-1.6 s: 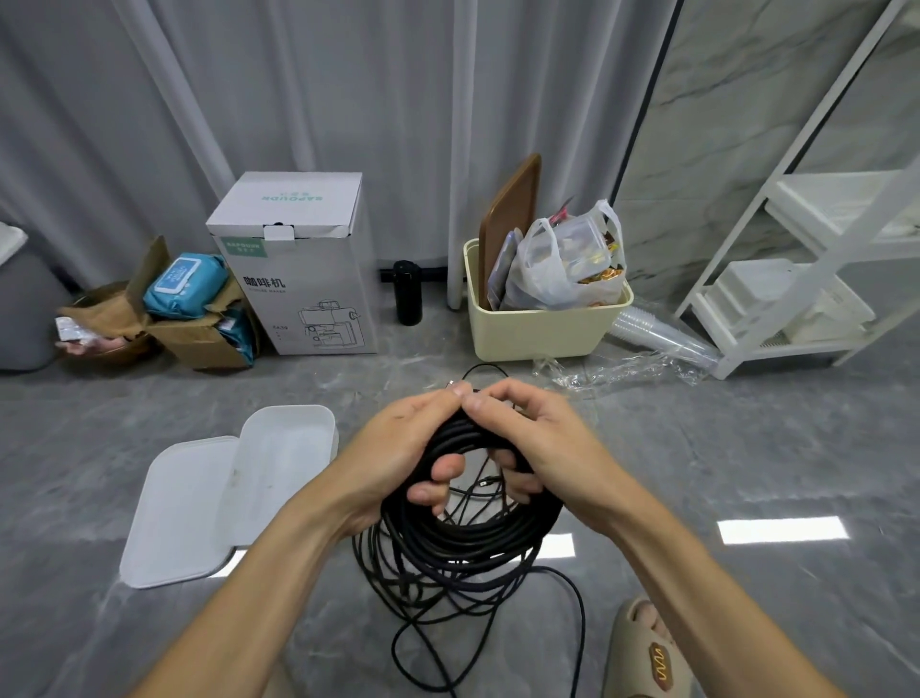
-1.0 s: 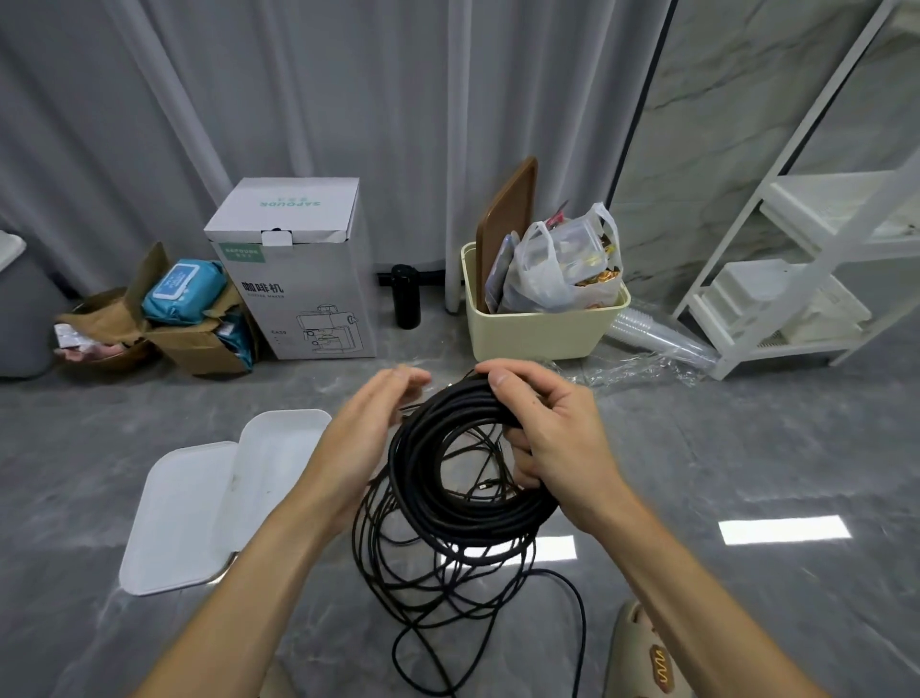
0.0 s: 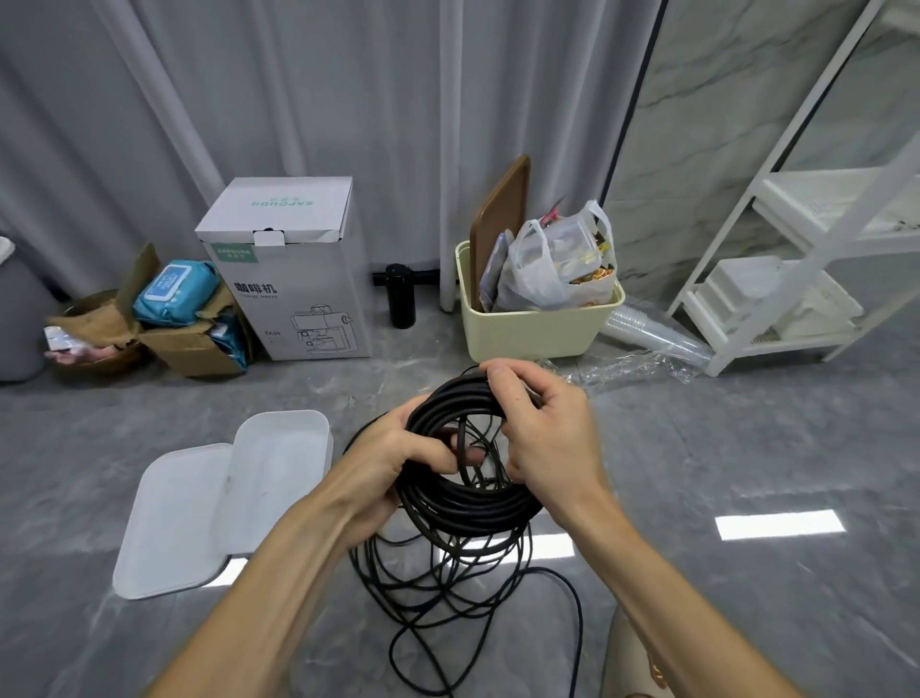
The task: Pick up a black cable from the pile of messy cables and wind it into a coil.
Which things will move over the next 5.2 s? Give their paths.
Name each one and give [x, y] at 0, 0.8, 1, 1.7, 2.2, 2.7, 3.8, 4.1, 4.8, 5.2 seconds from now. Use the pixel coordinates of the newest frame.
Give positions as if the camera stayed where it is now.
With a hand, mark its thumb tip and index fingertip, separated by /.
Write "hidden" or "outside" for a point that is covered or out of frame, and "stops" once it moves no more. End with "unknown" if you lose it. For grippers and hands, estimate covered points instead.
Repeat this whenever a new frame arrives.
coiled black cable: [469, 456] [478, 457] [476, 450] [504, 432] [523, 424] [514, 421] [504, 419] [496, 419] [453, 440] [466, 503]
left hand: [458, 478]/[487, 411] [479, 452]/[451, 379] [474, 438]/[435, 428] [466, 432]/[447, 413] [449, 419]/[433, 415] [442, 401]/[451, 372] [438, 394]/[455, 352] [434, 374]/[468, 351] [430, 382]/[428, 364] [477, 448]/[474, 423]
right hand: [494, 366]/[475, 375] [492, 376]/[477, 392] [493, 379]/[486, 392] [533, 357]/[516, 368] [567, 344]/[549, 363] [560, 342]/[545, 360] [557, 346]/[548, 364] [555, 355]/[542, 367] [492, 365]/[465, 383] [453, 461]/[448, 398]

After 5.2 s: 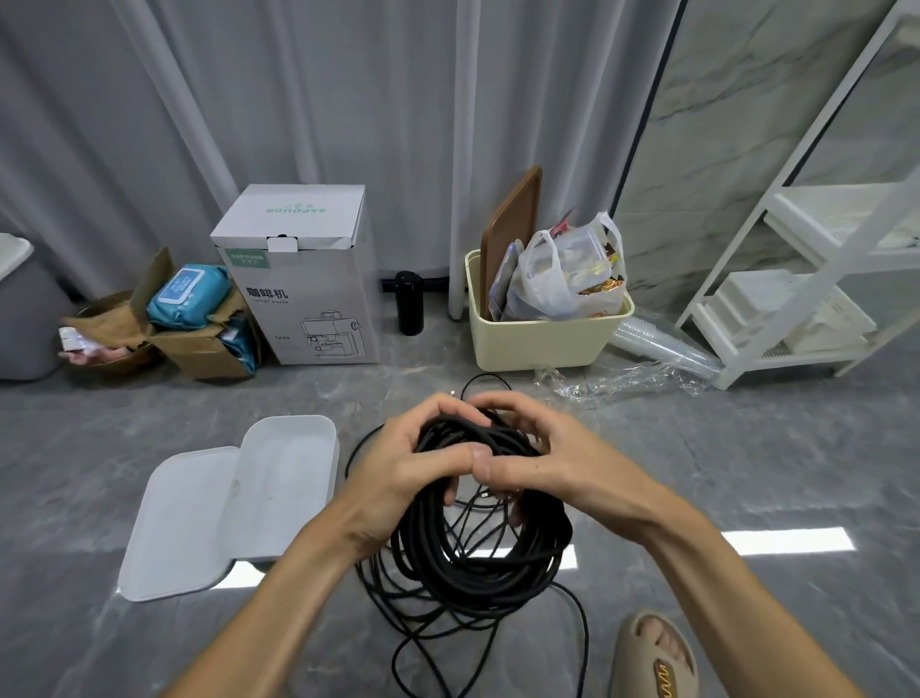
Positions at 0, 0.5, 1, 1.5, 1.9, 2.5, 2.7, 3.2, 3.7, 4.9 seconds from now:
coiled black cable: [479, 515] [485, 495] [472, 490] [469, 489] [478, 487] [498, 455] [500, 456] [497, 453] [520, 439] [517, 445]
left hand: [490, 460]/[488, 434] [448, 371]/[493, 420] [446, 367]/[456, 398] [404, 360]/[416, 373] [425, 365]/[441, 375] [455, 395]/[457, 372] [453, 398]/[455, 376] [422, 371]/[482, 383] [512, 452]/[508, 428] [528, 450]/[505, 449]
right hand: [466, 472]/[461, 409] [492, 449]/[485, 412] [479, 449]/[493, 427] [480, 447]/[496, 425] [487, 447]/[504, 426] [519, 428]/[538, 406] [523, 430]/[541, 404] [517, 428]/[538, 408] [550, 415]/[567, 394] [527, 442]/[549, 402]

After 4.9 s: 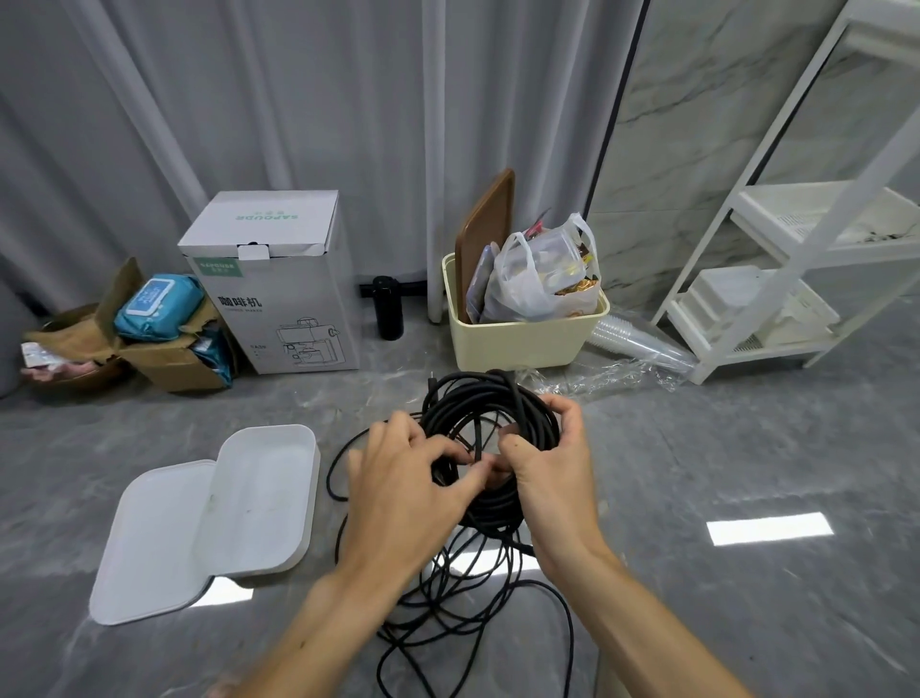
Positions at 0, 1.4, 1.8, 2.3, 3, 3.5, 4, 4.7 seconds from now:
coiled black cable: [489, 449] [473, 455] [461, 480] [473, 519] [473, 526] [477, 490] [467, 485] [453, 519]
left hand: [499, 453]/[477, 453] [445, 437]/[421, 416] [429, 463]/[431, 444] [463, 481]/[451, 468] [459, 494]/[464, 455] [406, 437]/[435, 417] [433, 450]/[470, 459] [451, 517]/[467, 485]
right hand: [499, 446]/[519, 404] [489, 444]/[506, 408] [471, 470]/[489, 437] [483, 468]/[455, 432] [473, 472]/[459, 458] [485, 446]/[485, 444] [490, 437]/[481, 429] [449, 491]/[457, 473]

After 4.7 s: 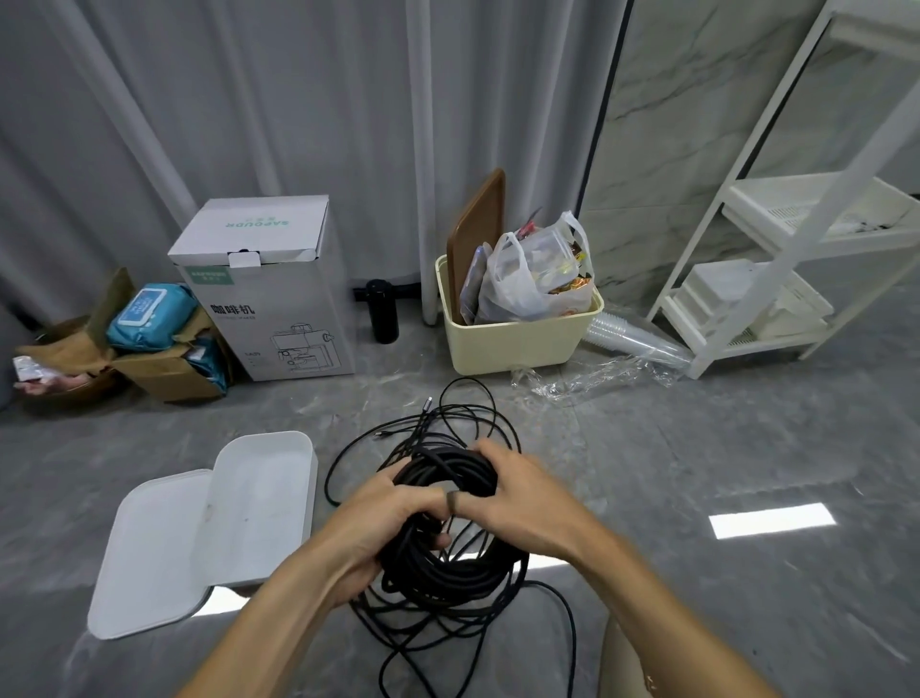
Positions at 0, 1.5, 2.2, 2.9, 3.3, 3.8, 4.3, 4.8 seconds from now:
coiled black cable: [448, 524] [471, 498] [467, 513] [468, 501] [466, 491] [458, 492] [456, 483] [466, 500]
left hand: [446, 522]/[462, 489] [467, 482]/[451, 435] [458, 509]/[449, 431] [454, 481]/[441, 467] [449, 464]/[438, 458] [441, 445]/[428, 463] [435, 442]/[428, 450] [433, 480]/[427, 468]
right hand: [443, 495]/[452, 477] [487, 409]/[463, 420] [477, 418]/[456, 451] [498, 416]/[489, 470] [500, 403]/[480, 446] [498, 403]/[483, 431] [489, 405]/[480, 423] [495, 413]/[493, 464]

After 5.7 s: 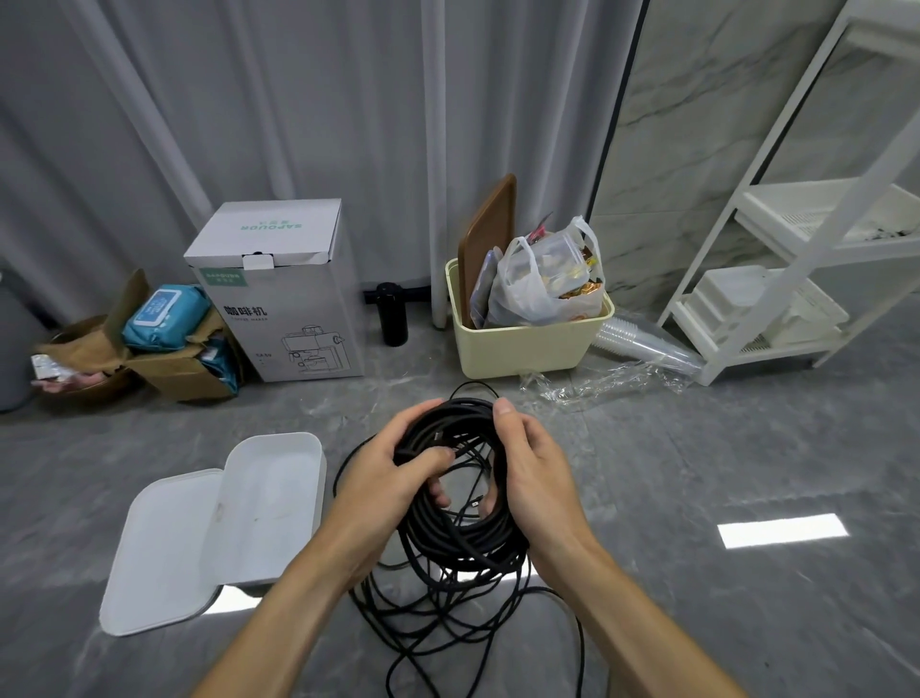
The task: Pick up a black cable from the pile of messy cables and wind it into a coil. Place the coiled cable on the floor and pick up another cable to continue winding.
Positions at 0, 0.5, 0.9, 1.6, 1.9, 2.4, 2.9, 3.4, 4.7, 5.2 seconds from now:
coiled black cable: [460, 486] [454, 478] [459, 478] [452, 471] [429, 472] [275, 561] [224, 651] [245, 653] hidden [236, 630]
left hand: [451, 452]/[452, 401] [415, 403]/[455, 433] [424, 404]/[446, 432] [448, 470]/[416, 417] [398, 475]/[391, 424] [219, 559]/[237, 525] [183, 638]/[201, 607] [204, 646]/[212, 633] [388, 471]/[399, 467] [428, 484]/[435, 479]
right hand: [499, 399]/[476, 424] [496, 392]/[470, 418] [479, 405]/[471, 415] [464, 439]/[463, 431] [449, 438]/[447, 435] [301, 502]/[280, 517] [256, 615]/[248, 608] [261, 633]/[255, 620] [499, 495]/[498, 500] [556, 499]/[552, 501]

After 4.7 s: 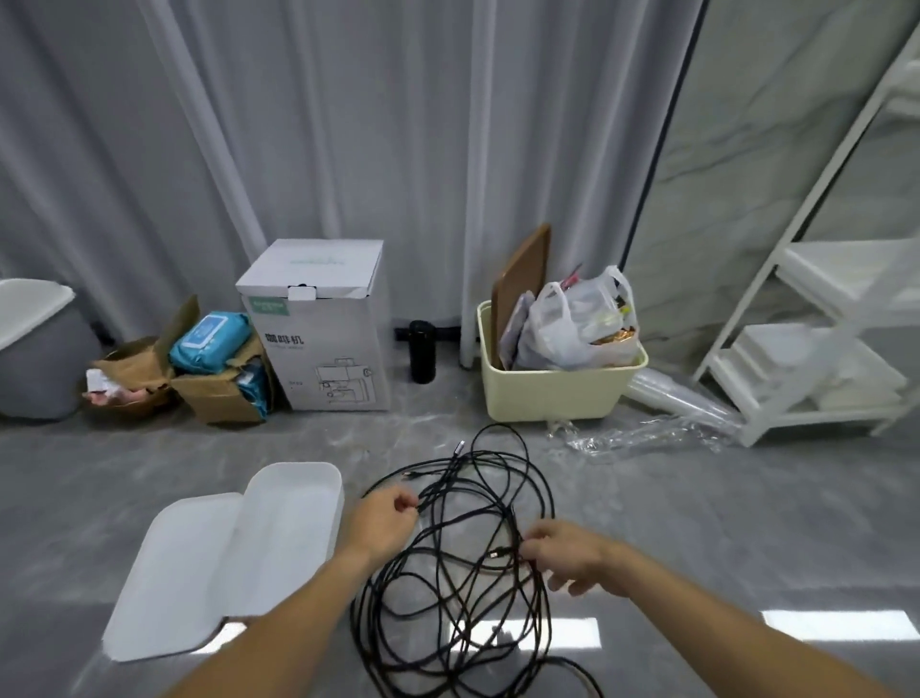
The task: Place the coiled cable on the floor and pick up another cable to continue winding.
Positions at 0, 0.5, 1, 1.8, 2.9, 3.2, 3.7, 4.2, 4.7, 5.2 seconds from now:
loose black cable: [457, 568] [457, 568] [457, 568] [470, 556] [452, 513] [446, 494] [325, 147] hidden hidden hidden
left hand: [408, 508]/[420, 505] [447, 527]/[455, 523] [489, 517]/[495, 514] [460, 462]/[451, 451] [493, 382]/[499, 387] [518, 315]/[525, 326] outside unknown
right hand: [523, 544]/[521, 550] [583, 555]/[579, 557] [564, 563]/[560, 567] [508, 498]/[508, 480] [496, 386]/[493, 377] [529, 315]/[527, 320] outside unknown

